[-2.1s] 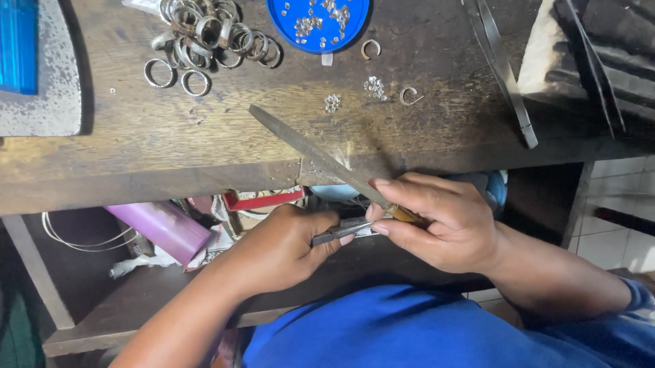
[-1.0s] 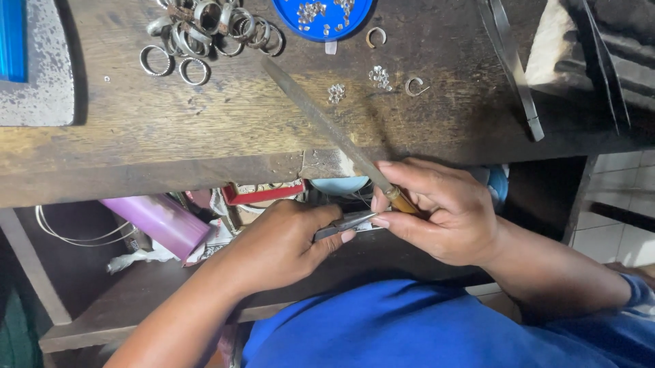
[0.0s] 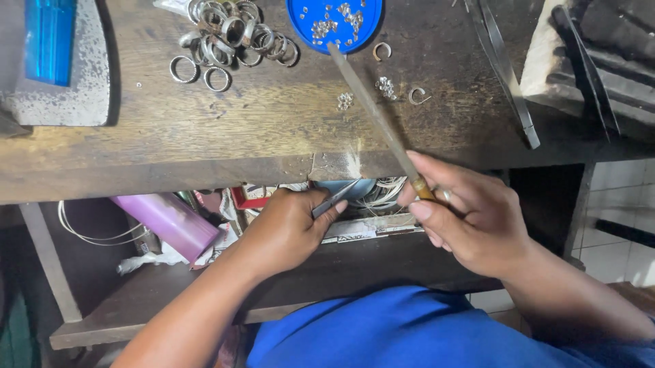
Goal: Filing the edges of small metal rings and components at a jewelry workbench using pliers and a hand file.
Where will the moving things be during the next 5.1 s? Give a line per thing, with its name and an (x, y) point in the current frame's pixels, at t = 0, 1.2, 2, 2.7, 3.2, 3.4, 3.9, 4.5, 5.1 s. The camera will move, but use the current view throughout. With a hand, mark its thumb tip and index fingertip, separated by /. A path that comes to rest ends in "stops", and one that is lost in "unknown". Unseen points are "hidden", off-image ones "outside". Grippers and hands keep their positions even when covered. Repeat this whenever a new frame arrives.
metal hand file with wooden handle: (394, 143) (390, 198) (416, 142) (382, 97) (403, 77) (487, 45) (457, 62) (471, 67) (471, 67)
needle-nose pliers: (326, 204) (329, 203) (322, 213) (285, 205) (307, 210) (316, 210) (333, 221) (336, 223) (340, 222)
left hand: (341, 207)/(318, 228) (339, 200)/(323, 230) (339, 220)/(312, 234) (316, 213)/(302, 239) (332, 220)/(318, 237) (339, 213)/(336, 221) (347, 227)/(340, 232) (338, 232)/(327, 223) (347, 231)/(337, 227)
right hand: (420, 207)/(416, 153) (414, 231)/(394, 207) (444, 204)/(438, 161) (395, 162)/(398, 104) (434, 139)/(431, 90) (503, 102)/(525, 53) (462, 110)/(460, 114) (317, 150)/(315, 153) (378, 163)/(378, 167)

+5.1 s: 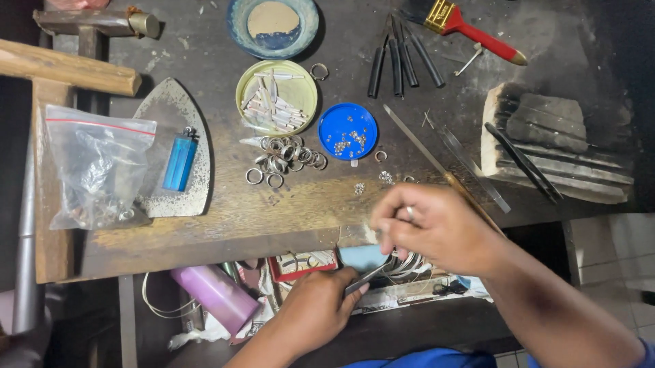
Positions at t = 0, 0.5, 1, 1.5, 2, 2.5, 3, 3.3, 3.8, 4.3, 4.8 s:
needle-nose pliers: (358, 284) (352, 279) (360, 264) (369, 268) (364, 270) stops
left hand: (364, 291)/(356, 289) (373, 279)/(350, 294) (377, 266)/(360, 279) (383, 271)/(368, 282) (378, 272)/(362, 284) (377, 272)/(363, 276) (375, 271)/(361, 273) (373, 271)/(363, 269) (370, 273)/(359, 268) (365, 275)/(353, 272) (363, 276)/(351, 273)
right hand: (378, 229)/(379, 232) (410, 218)/(411, 209) (410, 211)/(408, 204) (408, 219)/(407, 208) (407, 226)/(405, 214) (408, 233)/(402, 212) (409, 230)/(401, 211) (405, 236)/(399, 211) (402, 238)/(398, 210) stops

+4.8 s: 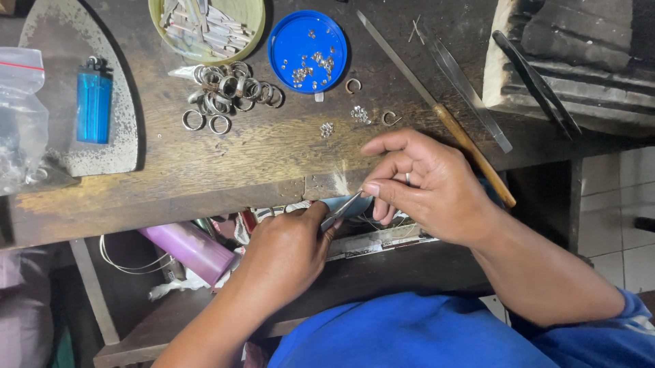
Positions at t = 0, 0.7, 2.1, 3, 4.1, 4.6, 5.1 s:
metal hand file with wooden handle: (425, 93) (425, 93) (421, 92) (431, 121) (402, 245) (380, 230) (370, 220)
needle-nose pliers: (332, 219) (333, 225) (316, 230) (314, 225) (325, 223) stops
left hand: (333, 228)/(320, 224) (346, 233)/(334, 239) (333, 234)/(313, 259) (332, 227)/(324, 247) (341, 225)/(324, 248) (333, 221)/(325, 250) (332, 221)/(323, 249)
right hand: (366, 191)/(362, 154) (371, 207)/(365, 165) (418, 139)/(426, 111) (458, 153)/(451, 129) (427, 269)/(408, 239) (399, 245)/(381, 225) (391, 239)/(376, 218)

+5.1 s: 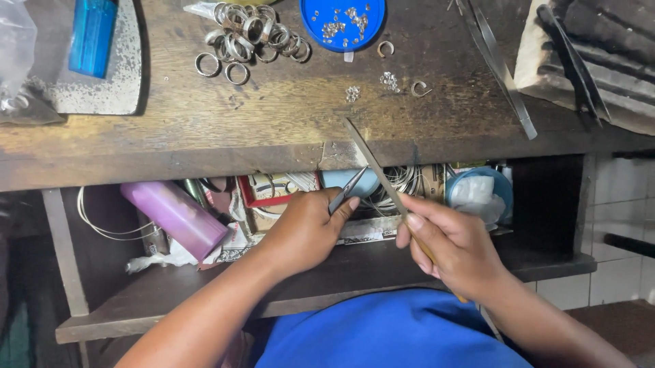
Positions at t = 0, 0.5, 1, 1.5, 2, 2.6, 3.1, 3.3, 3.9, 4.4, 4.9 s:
metal hand file with wooden handle: (394, 196) (404, 178) (387, 182) (384, 179) (381, 178) (400, 150) (387, 183) (386, 185) (387, 176) (385, 175) (412, 199)
needle-nose pliers: (339, 198) (339, 198) (340, 197) (338, 200) (337, 199) (336, 205) (344, 233) (346, 236) (347, 236) (347, 235) (336, 197)
left hand: (351, 196)/(338, 226) (349, 196)/(335, 227) (350, 194)/(337, 224) (347, 195)/(336, 224) (347, 197)/(335, 225) (347, 202)/(333, 229) (354, 227)/(333, 246) (360, 234)/(337, 251) (361, 237)/(340, 250) (362, 233)/(341, 249) (344, 198)/(331, 220)
right hand: (414, 218)/(398, 197) (424, 204)/(407, 175) (413, 202)/(394, 181) (408, 203)/(392, 179) (404, 203)/(388, 180) (425, 181)/(405, 154) (392, 230)/(390, 185) (393, 230)/(394, 185) (394, 231)/(396, 183) (391, 226)/(393, 178) (435, 225)/(415, 199)

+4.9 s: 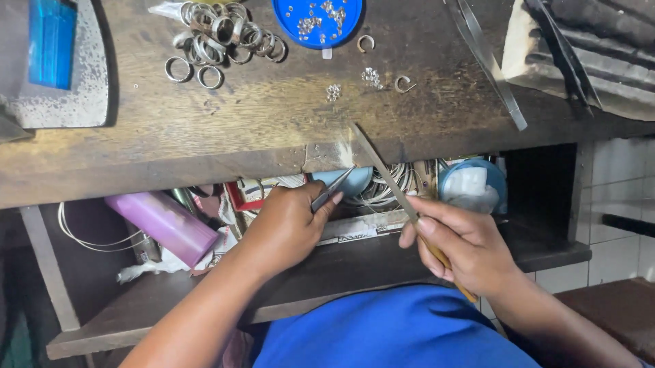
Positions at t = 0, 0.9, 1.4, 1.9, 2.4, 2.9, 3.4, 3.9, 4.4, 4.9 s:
metal hand file with wooden handle: (400, 196) (372, 178) (370, 174) (368, 169) (358, 163) (375, 162) (377, 172) (427, 119) (446, 90) (455, 103)
needle-nose pliers: (324, 196) (325, 196) (324, 195) (324, 193) (330, 222) (329, 227) (328, 231) (289, 199) (255, 187) (276, 191)
left hand: (332, 197)/(320, 221) (329, 191)/(320, 215) (330, 192)/(320, 214) (334, 198)/(321, 215) (349, 233)/(324, 244) (351, 230)/(325, 249) (348, 234)/(322, 255) (316, 200)/(305, 217) (292, 179)/(282, 202) (308, 183)/(305, 203)
right hand: (425, 222)/(403, 197) (394, 205)/(377, 182) (389, 200)/(375, 178) (394, 199)/(376, 171) (376, 211)/(373, 162) (375, 213)/(382, 162) (374, 216)/(382, 171) (431, 169)/(435, 137) (475, 126)/(461, 109) (369, 175)/(378, 172)

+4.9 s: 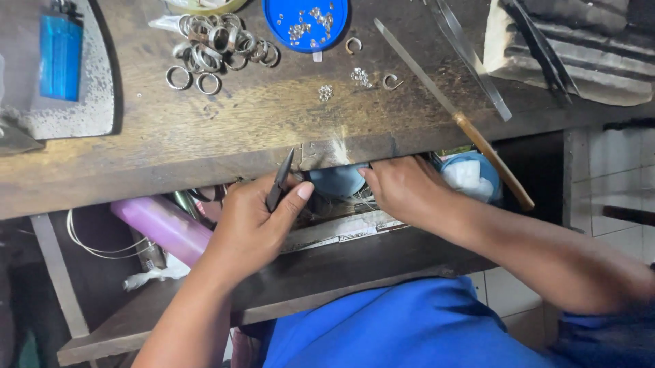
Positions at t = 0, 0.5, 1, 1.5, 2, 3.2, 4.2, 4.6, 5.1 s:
needle-nose pliers: (276, 190) (274, 191) (272, 191) (270, 192) (269, 192) (268, 191) (260, 190) (274, 191) (286, 193)
round light blue plastic lid: (337, 179) (342, 185) (372, 227) (413, 97) (379, 128) (406, 117) (341, 178) (343, 168) (343, 168)
left hand: (307, 182)/(305, 201) (304, 182)/(302, 202) (304, 181)/(302, 202) (303, 186)/(290, 213) (302, 187)/(283, 214) (302, 187)/(285, 215) (293, 180)/(295, 194) (306, 183)/(301, 202) (314, 188)/(321, 192)
right hand: (365, 174)/(375, 171) (385, 167)/(392, 180) (405, 205)/(397, 201) (465, 94)/(478, 66) (433, 132)/(423, 135) (480, 120)/(468, 123) (379, 179)/(371, 170) (389, 178)/(379, 164) (371, 97)/(371, 94)

